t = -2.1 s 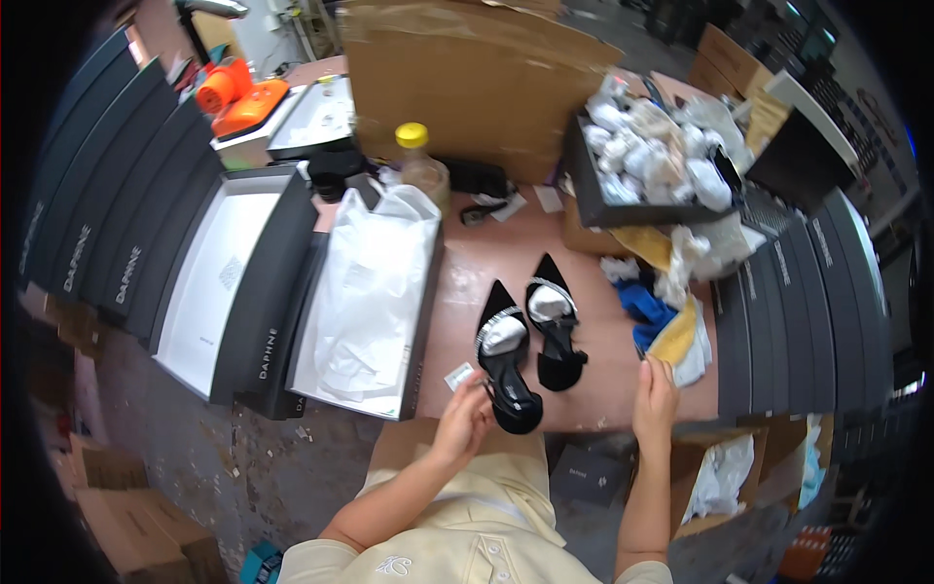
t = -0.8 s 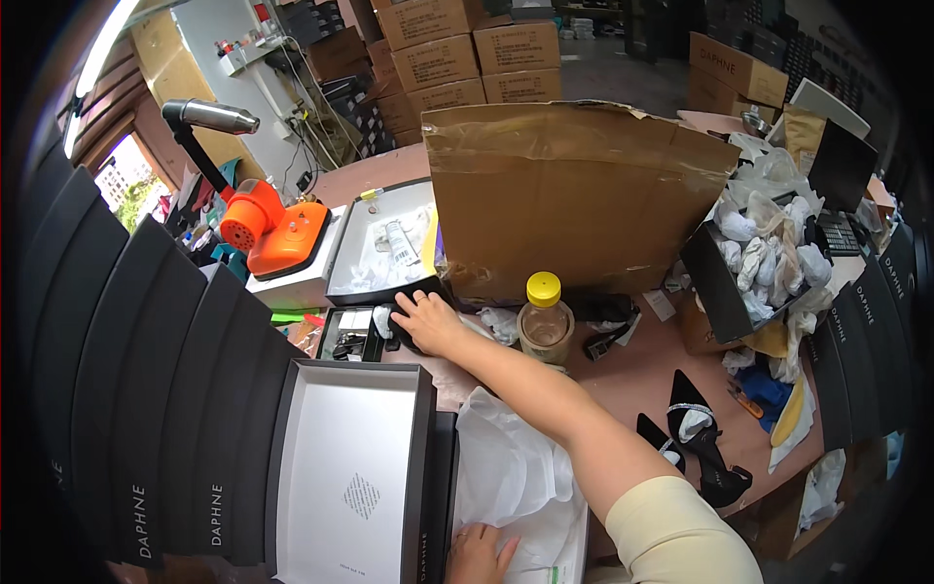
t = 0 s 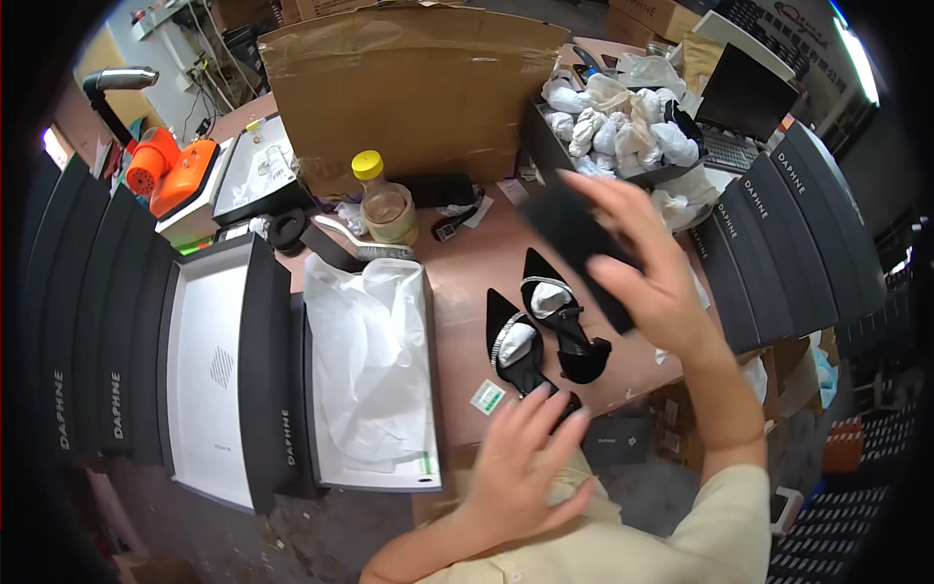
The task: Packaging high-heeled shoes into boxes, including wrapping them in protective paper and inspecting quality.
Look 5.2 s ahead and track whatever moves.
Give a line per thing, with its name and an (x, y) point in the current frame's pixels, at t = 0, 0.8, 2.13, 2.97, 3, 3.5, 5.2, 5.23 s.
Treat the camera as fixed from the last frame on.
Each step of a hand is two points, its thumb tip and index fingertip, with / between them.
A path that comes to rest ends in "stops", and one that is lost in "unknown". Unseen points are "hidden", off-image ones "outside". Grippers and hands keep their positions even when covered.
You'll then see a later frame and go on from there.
black high-heeled shoe with rhinestone strap: (518, 353) (490, 422) (479, 404) (474, 412) (473, 414) (385, 436) (421, 408) (429, 412)
black polishing sponge pad: (576, 245) (647, 432) (522, 486) (535, 395) (524, 370) (283, 231) (405, 481) (413, 482)
left hand: (567, 464)/(561, 408) (507, 516)/(499, 425) (429, 471)/(473, 423) (398, 482)/(483, 412) (395, 490)/(481, 416) (359, 484)/(398, 477) (380, 536)/(430, 425) (391, 547)/(434, 427)
right hand: (598, 263)/(579, 186) (657, 449)/(638, 398) (521, 501)/(484, 482) (568, 409)/(545, 375) (556, 390)/(535, 346) (287, 222)/(270, 211) (448, 481)/(406, 475) (454, 503)/(409, 503)

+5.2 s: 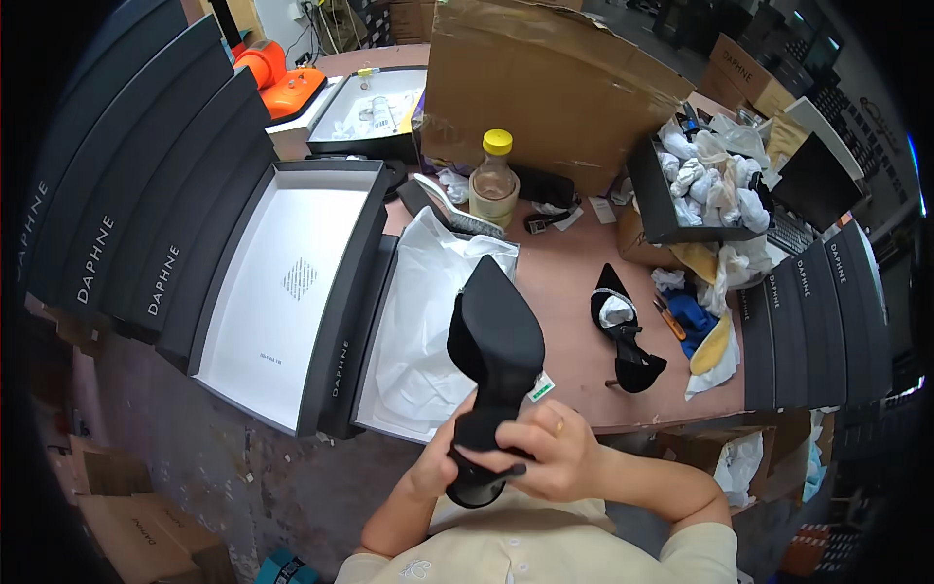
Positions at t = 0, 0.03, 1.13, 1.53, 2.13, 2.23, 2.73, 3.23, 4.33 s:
black high-heeled shoe with rhinestone strap: (495, 372) (501, 377) (465, 368) (517, 386) (472, 404) (437, 370) (455, 351) stops
black high-heeled shoe with rhinestone strap: (620, 326) (620, 326) (620, 326) (620, 326) (620, 326) (620, 326) (640, 354) (557, 363) hidden
black polishing sponge pad: (486, 429) (492, 432) (535, 460) (572, 416) (623, 361) (640, 393) (680, 405) (680, 407) (378, 184)
left hand: (442, 480)/(501, 389) (449, 493)/(505, 392) (470, 452)/(479, 365) (471, 462)/(524, 388) (414, 510)/(468, 441) (424, 478)/(431, 386) (573, 431)/(565, 389) (582, 394)/(600, 371) (521, 396)/(550, 425)
right hand: (516, 442)/(486, 424) (513, 464)/(477, 453) (534, 480)/(518, 460) (570, 438)/(544, 415) (639, 371)/(621, 333) (652, 401)/(639, 367) (688, 377)/(677, 376) (692, 413)/(678, 380) (384, 191)/(385, 190)

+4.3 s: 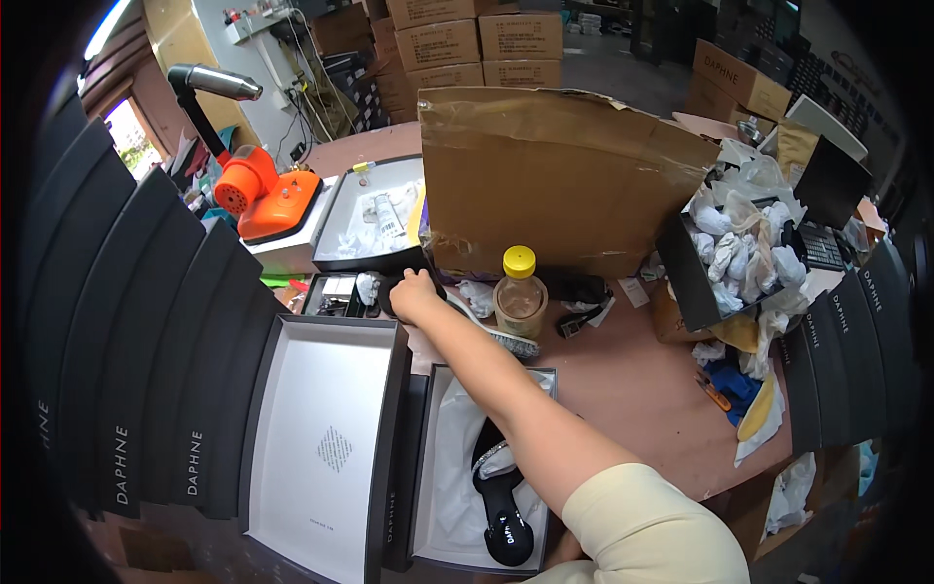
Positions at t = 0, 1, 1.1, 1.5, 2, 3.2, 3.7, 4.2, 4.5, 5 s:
black high-heeled shoe with rhinestone strap: hidden (626, 514) (624, 518) (625, 528) (627, 497) (639, 546) (667, 440) (691, 461) (685, 452) (694, 472)
black polishing sponge pad: (394, 298) (611, 482) (638, 501) (641, 530) (644, 565) (683, 528) (733, 468) (703, 450) (747, 411) (660, 368)
left hand: (570, 500)/(602, 519) (588, 512)/(626, 522) (591, 511)/(631, 522) (590, 525)/(624, 533) (597, 505)/(634, 508) (581, 563)/(611, 577) (658, 479)/(643, 456) (681, 522)/(685, 492) (697, 509)/(701, 468) (685, 545)/(704, 517)
right hand: (401, 306)/(402, 302) (626, 544)/(614, 532) (631, 515)/(620, 498) (638, 523)/(625, 501) (644, 565)/(650, 537) (679, 536)/(662, 525) (737, 466)/(743, 433) (718, 445)/(702, 430) (762, 409)/(753, 365) (674, 386)/(657, 372)

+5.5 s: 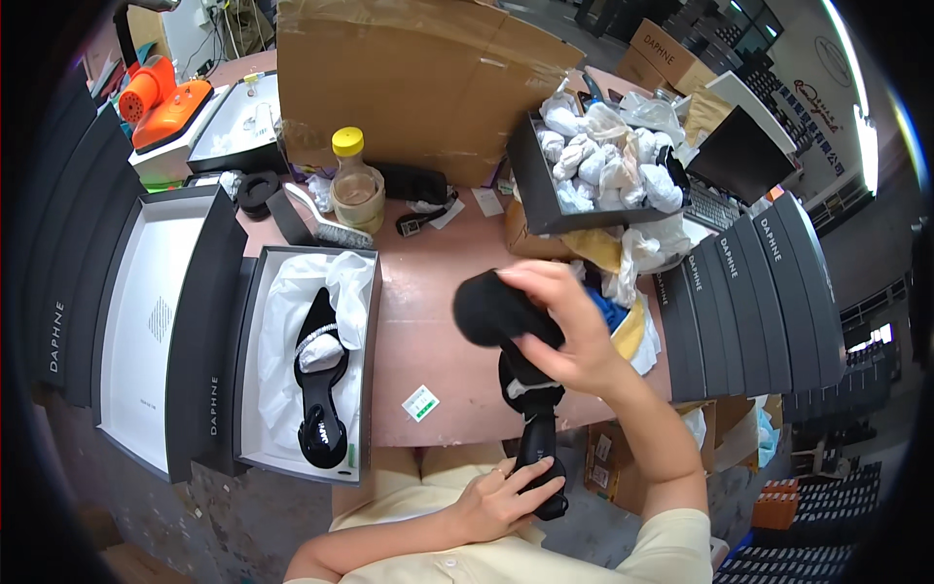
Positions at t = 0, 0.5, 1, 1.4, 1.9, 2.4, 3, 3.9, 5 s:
black high-heeled shoe with rhinestone strap: (320, 375) (320, 375) (320, 375) (320, 375) (320, 375) (320, 375) (320, 375) (300, 369) (455, 352)
black high-heeled shoe with rhinestone strap: (534, 409) (533, 415) (530, 396) (550, 401) (553, 405) (537, 403) (515, 401) (531, 341) (531, 341)
black polishing sponge pad: (499, 311) (526, 319) (548, 264) (621, 280) (622, 217) (619, 228) (615, 241) (618, 378) (657, 383)
left hand: (528, 513)/(560, 478) (527, 520)/(560, 492) (532, 512)/(556, 480) (532, 506)/(546, 474) (535, 526)/(567, 498) (524, 501)/(544, 481) (511, 497)/(532, 478) (289, 457)/(263, 426) (449, 390)/(438, 409)
right hand: (529, 334)/(507, 280) (552, 343)/(539, 254) (572, 290)/(573, 213) (630, 293)/(655, 230) (637, 243)/(631, 192) (563, 270)/(521, 215) (639, 262)/(623, 203) (624, 392)/(679, 341) (655, 407)/(731, 346)

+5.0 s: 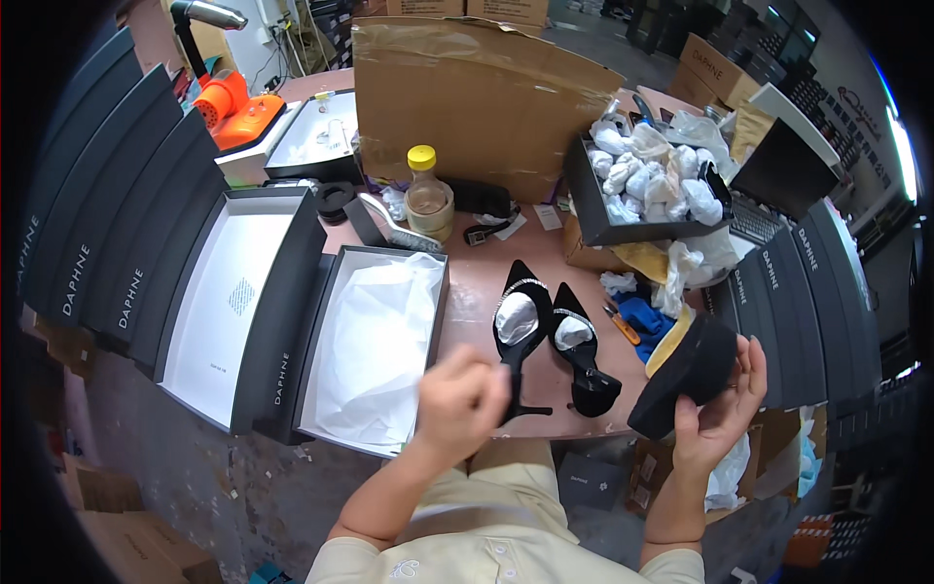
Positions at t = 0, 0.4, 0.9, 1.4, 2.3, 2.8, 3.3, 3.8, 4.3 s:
black polishing sponge pad: (684, 374) (418, 245) (327, 190) hidden hidden hidden hidden hidden hidden
white protective shoe bag: (375, 347) (375, 347) (375, 347) (386, 331) (331, 513) (373, 518) (355, 550) (356, 540) (347, 549)
white protective shoe bag: hidden hidden hidden (431, 275) (431, 275) (372, 290) (382, 524) (386, 504) (380, 516)
white foam divider sheet: hidden hidden hidden hidden hidden (344, 368) (344, 368) (374, 331) (394, 358)
left hand: (499, 373)/(489, 390) (493, 451)/(477, 417) (394, 449)/(377, 457) (393, 403)/(362, 356) (324, 542)/(317, 536) (383, 483)/(316, 410) (324, 530)/(342, 523) (352, 516)/(359, 510) (350, 518)/(356, 479)
right hand: (682, 397)/(753, 339) (451, 267)/(432, 226) (340, 197)/(338, 196) (414, 352)/(397, 343) (420, 358)/(396, 322) (405, 296)/(393, 284) (391, 372)/(407, 351) (425, 363)/(413, 351) (413, 531)/(376, 464)

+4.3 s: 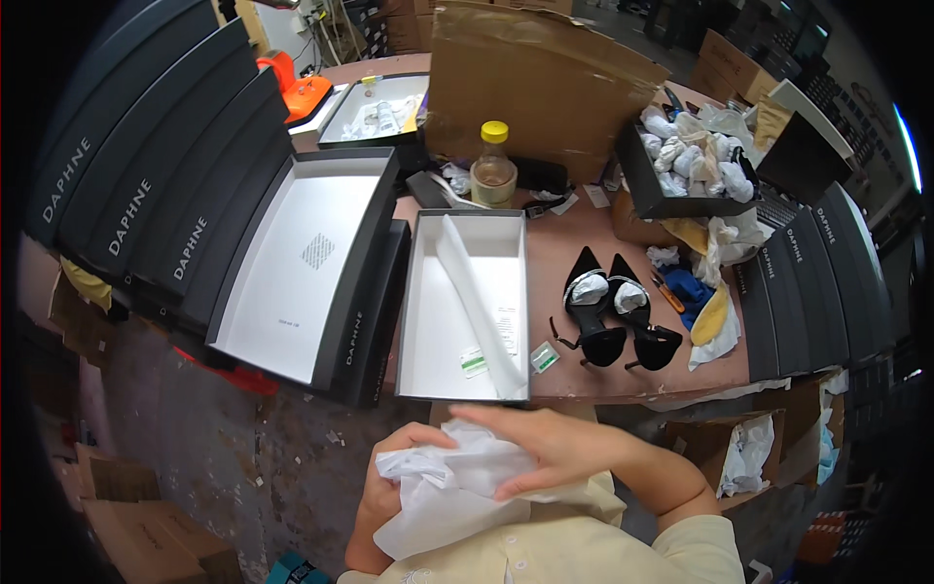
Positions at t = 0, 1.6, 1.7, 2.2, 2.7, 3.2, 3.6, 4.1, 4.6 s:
black high-heeled shoe with rhinestone strap: (590, 304) (590, 304) (588, 296) (633, 347) (642, 353) (655, 341) (661, 372) hidden hidden
white protective shoe bag: (435, 508) (391, 189) (394, 186) (523, 194) (567, 306) (634, 289) (598, 256) (633, 310) (632, 327)
white protective shoe bag: (482, 460) (697, 275) stops
left hand: (442, 471)/(445, 430) (371, 81)/(394, 71) (382, 64)/(399, 55) (542, 141)/(525, 129) (608, 255)/(609, 227) (592, 284)/(646, 247) (646, 346)/(680, 275) (675, 387)/(713, 327) (598, 454)/(620, 414)
right hand: (507, 479)/(471, 409) (574, 363)/(594, 318) (569, 370)/(587, 332) (680, 441)/(662, 380) (682, 426)/(651, 354) (702, 358)/(647, 322) (652, 385)/(650, 326) (702, 344)/(680, 303) (634, 330)/(620, 289)

